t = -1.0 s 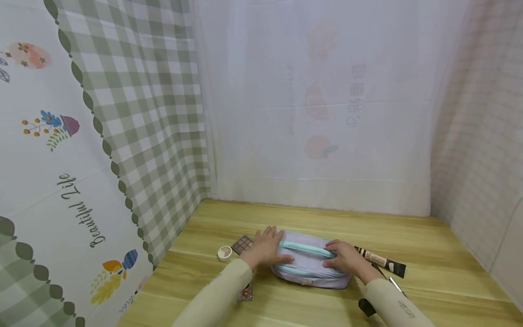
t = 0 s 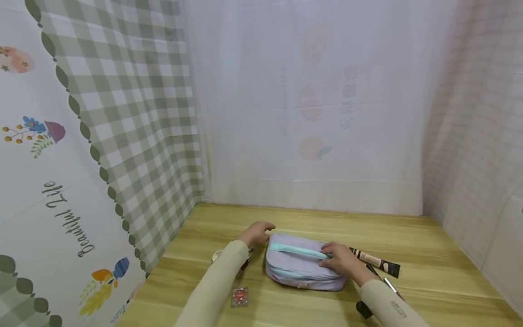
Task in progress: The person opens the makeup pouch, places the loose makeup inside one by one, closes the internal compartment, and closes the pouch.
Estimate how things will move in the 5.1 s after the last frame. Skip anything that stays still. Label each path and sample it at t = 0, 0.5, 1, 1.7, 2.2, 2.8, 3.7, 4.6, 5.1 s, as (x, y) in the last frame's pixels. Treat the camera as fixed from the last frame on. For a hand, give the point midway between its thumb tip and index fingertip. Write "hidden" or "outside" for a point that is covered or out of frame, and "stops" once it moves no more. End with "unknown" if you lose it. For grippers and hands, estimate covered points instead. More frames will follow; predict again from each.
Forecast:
left hand: (277, 234) (281, 238) (279, 241) (277, 241) (278, 241) (275, 241) (272, 242) (266, 254) (264, 262)

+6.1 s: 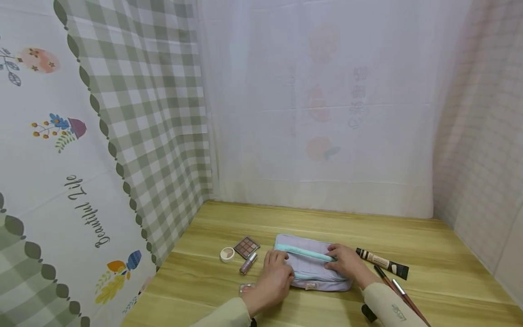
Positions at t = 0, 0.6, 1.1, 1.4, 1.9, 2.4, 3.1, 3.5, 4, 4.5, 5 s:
left hand: (297, 282) (322, 283) (314, 261) (303, 253) (301, 252) (300, 255) stops
right hand: (330, 266) (331, 266) (331, 265) (331, 264) (332, 256) (330, 262) (323, 288) (321, 290) (327, 287) (331, 288) (336, 288)

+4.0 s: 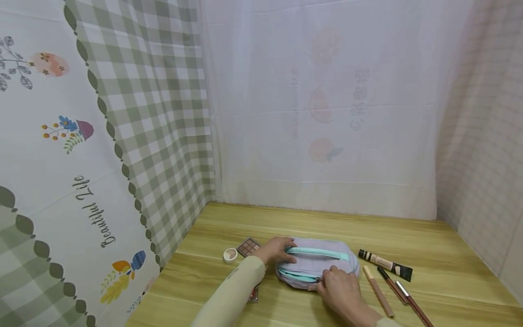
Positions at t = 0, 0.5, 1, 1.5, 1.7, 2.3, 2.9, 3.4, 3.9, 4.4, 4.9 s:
right hand: (330, 288) (334, 289) (339, 289) (354, 293) (358, 289) (372, 274) (373, 259) (366, 249) (361, 244) (351, 234) (347, 233)

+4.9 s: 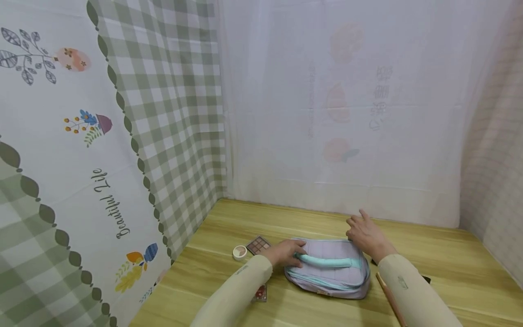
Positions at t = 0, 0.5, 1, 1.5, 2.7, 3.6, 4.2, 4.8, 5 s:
left hand: (310, 265) (310, 259) (302, 246) (302, 245) (297, 263) (297, 256) (299, 243) (300, 238) (298, 236)
right hand: (359, 238) (360, 240) (363, 240) (360, 247) (360, 275) (361, 270) (364, 255) (364, 248) (364, 243)

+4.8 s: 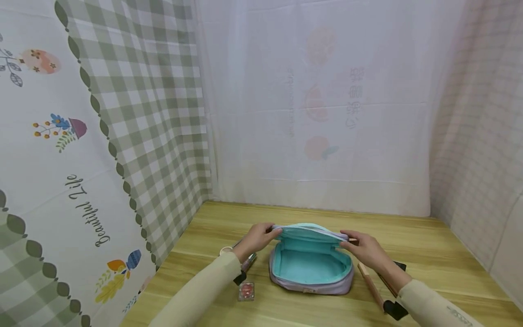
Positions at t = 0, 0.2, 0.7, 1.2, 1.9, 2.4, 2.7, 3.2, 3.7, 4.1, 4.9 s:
left hand: (286, 234) (284, 233) (281, 221) (281, 223) (283, 222) (284, 225) (286, 228) (292, 241) (292, 257) (292, 266) (288, 272)
right hand: (347, 240) (346, 235) (348, 226) (349, 226) (346, 225) (348, 226) (348, 227) (353, 231) (358, 234) (364, 239) (375, 266)

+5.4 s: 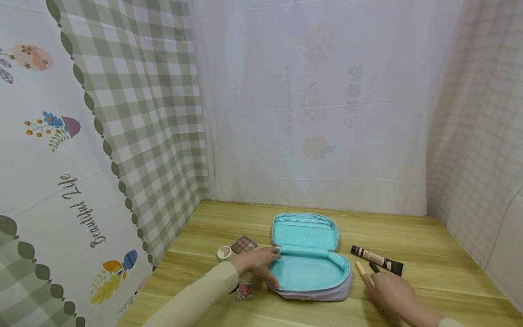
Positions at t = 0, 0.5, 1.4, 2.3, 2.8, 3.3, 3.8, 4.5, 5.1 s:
peach-handled makeup brush: (370, 286) (370, 287) (371, 281) (369, 271) (368, 269) (369, 268) (373, 267) (373, 265) (360, 256)
left hand: (286, 273) (286, 274) (287, 273) (288, 255) (283, 232) (281, 223) (281, 221) (284, 216) (289, 212)
right hand: (376, 288) (377, 297) (384, 287) (380, 281) (378, 278) (379, 277) (382, 275) (383, 273) (371, 262)

